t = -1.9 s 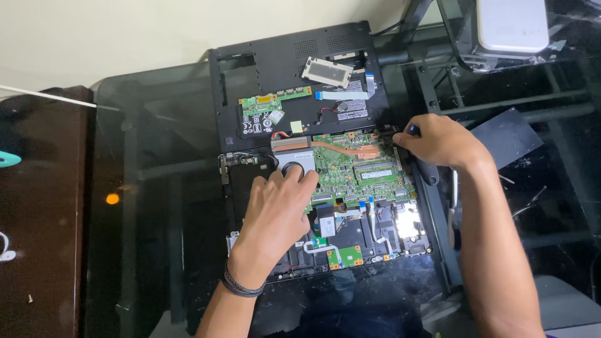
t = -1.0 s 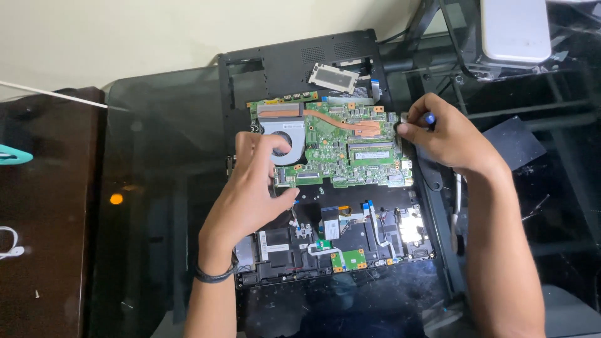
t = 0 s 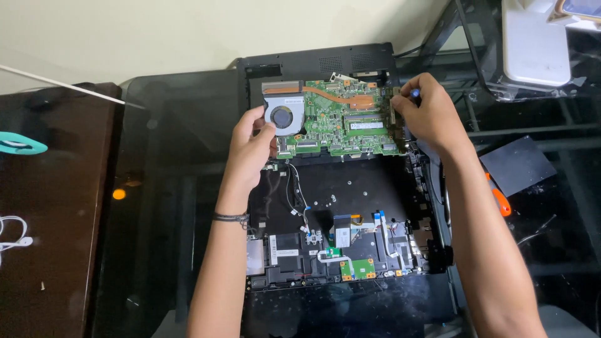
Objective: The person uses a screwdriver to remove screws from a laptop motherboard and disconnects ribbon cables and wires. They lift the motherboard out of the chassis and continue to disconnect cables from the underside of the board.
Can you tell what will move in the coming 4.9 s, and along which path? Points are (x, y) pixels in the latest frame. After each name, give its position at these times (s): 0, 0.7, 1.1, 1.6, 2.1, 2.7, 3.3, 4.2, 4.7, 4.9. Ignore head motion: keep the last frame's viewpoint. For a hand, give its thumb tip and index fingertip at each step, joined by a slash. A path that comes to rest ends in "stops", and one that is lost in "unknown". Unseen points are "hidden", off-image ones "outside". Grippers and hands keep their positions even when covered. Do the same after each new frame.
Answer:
green motherboard with fan and copper heat pipe: (332, 119) (324, 106) (324, 105) (324, 104) (324, 107) stops
black precision screwdriver with blue cap: (416, 95) (392, 89) (389, 89) (386, 90) (386, 97) (376, 179) (344, 184) (332, 173) (327, 172) (337, 169)
thin black and white laptop wires: (294, 180) (294, 180) (294, 180) (294, 180) (294, 180) (294, 180) (283, 166) (267, 159) (262, 161) (268, 159)
left hand: (273, 123)/(267, 109) (281, 114)/(260, 97) (280, 113)/(261, 98) (280, 111)/(265, 97) (280, 114)/(261, 98) (262, 150)/(269, 141) (262, 164)/(269, 161) (261, 164)/(266, 157) (267, 162)/(269, 165) (257, 156)/(264, 154)
right hand: (397, 99)/(403, 94) (381, 93)/(387, 86) (380, 93)/(387, 85) (381, 91)/(385, 82) (381, 99)/(383, 93) (312, 179)/(328, 172) (287, 183)/(301, 176) (297, 170)/(291, 172) (286, 168)/(279, 168) (294, 161)/(296, 160)

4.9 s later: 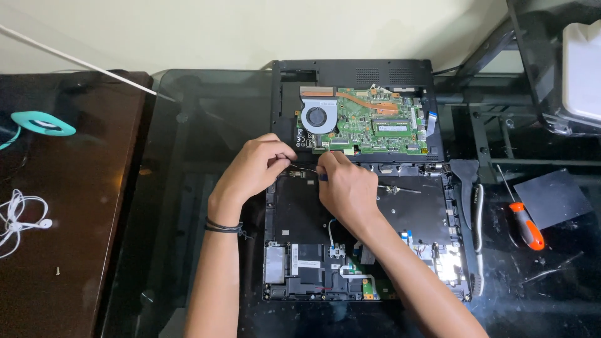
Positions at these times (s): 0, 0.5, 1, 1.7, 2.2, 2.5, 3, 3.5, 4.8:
black precision screwdriver with blue cap: (366, 184) (352, 176) (436, 194) (411, 197) (384, 203) (400, 201) (385, 196) (372, 190) (373, 177)
thin black and white laptop wires: (305, 169) (296, 166) (315, 173) (321, 171) (319, 176) (320, 174) (319, 175) (314, 172) (314, 172)
left hand: (287, 162)/(294, 161) (277, 169)/(283, 161) (282, 175)/(285, 163) (307, 156)/(306, 161) (301, 167)/(306, 162) (299, 167)/(307, 164) (302, 167)/(307, 171) (299, 163)/(306, 167) (303, 166)/(306, 162)
right hand: (323, 170)/(325, 170) (309, 169)/(314, 170) (375, 179)/(371, 173) (348, 189)/(357, 186) (336, 196)/(339, 191) (342, 197)/(353, 185) (324, 190)/(334, 174) (326, 179)/(327, 177) (334, 178)/(319, 179)

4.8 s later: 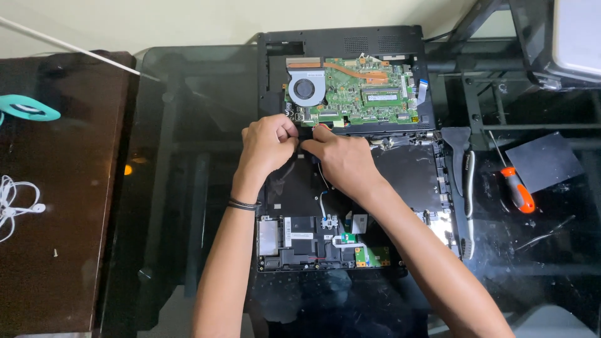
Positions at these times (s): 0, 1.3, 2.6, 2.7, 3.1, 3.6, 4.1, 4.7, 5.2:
black precision screwdriver with blue cap: (364, 147) (366, 146) (509, 125) (464, 132) (373, 163) (365, 159) (366, 158) (371, 157) (365, 152)
right hand: (325, 150)/(310, 153) (329, 157)/(315, 153) (456, 120)/(455, 123) (418, 130)/(420, 128) (319, 163)/(314, 143) (320, 155)/(308, 151) (323, 155)/(310, 153) (334, 158)/(310, 151) (326, 151)/(311, 148)

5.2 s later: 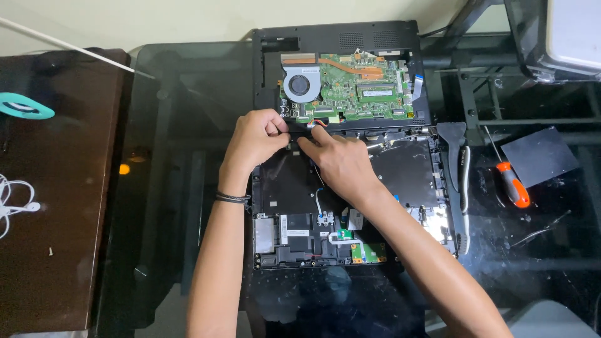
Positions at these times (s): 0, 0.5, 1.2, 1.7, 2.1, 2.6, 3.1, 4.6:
black precision screwdriver with blue cap: (360, 148) (360, 151) (365, 153) (363, 154) (359, 145) (361, 154) (360, 152) (342, 126)
left hand: (289, 135)/(284, 130) (287, 135)/(285, 132) (286, 136)/(283, 131) (279, 138)/(284, 131) (281, 143)/(287, 135) (269, 137)/(277, 131) (265, 135)/(271, 131) (276, 143)/(280, 147)
right hand: (321, 147)/(306, 144) (324, 154)/(305, 148) (331, 151)/(308, 137) (327, 153)/(308, 144) (324, 141)/(306, 141) (315, 148)/(311, 138) (312, 144)/(312, 144) (298, 135)/(301, 144)

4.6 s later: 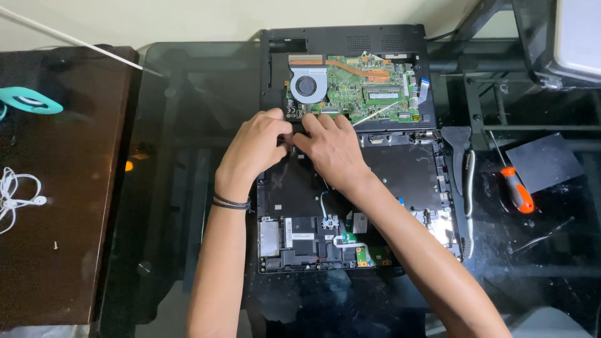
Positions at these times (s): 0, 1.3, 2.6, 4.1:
black precision screwdriver with blue cap: (348, 128) (333, 117) (348, 128) (361, 137)
left hand: (283, 143)/(286, 147) (281, 147)/(284, 147) (280, 151)/(284, 145) (284, 164)/(290, 150)
right hand: (304, 135)/(308, 144) (283, 145)/(301, 148) (306, 135)/(309, 139) (311, 145)/(314, 142)

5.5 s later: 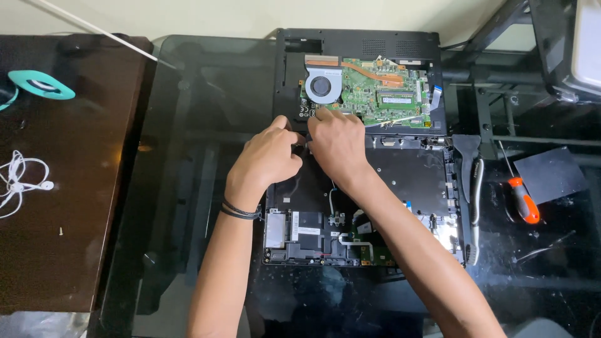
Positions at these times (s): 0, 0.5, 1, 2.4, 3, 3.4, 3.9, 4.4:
black precision screwdriver with blue cap: (362, 127) (368, 133) (376, 140) (414, 163) (424, 170) (321, 122) (341, 138) (334, 130)
white and black toothbrush-style brush: (476, 207) (476, 207) (476, 207) (476, 207) (476, 207) (482, 204) (514, 173) (395, 161)
thin black and white laptop wires: (307, 142) (311, 140) (313, 142) (331, 150) (366, 160) (366, 160) (342, 151) (342, 143)
left hand: (291, 159)/(298, 151) (292, 157)/(299, 144) (294, 158)/(302, 145) (313, 167)/(311, 150) (386, 188)/(362, 200) (312, 138)/(286, 158) (338, 170)/(332, 154) (329, 140)/(319, 143)
right hand: (316, 132)/(319, 134) (319, 135)/(322, 138) (327, 148)/(328, 150) (379, 158)/(379, 141) (467, 192)/(453, 155) (477, 174)/(495, 195) (547, 169)/(550, 153) (420, 163)/(397, 155)

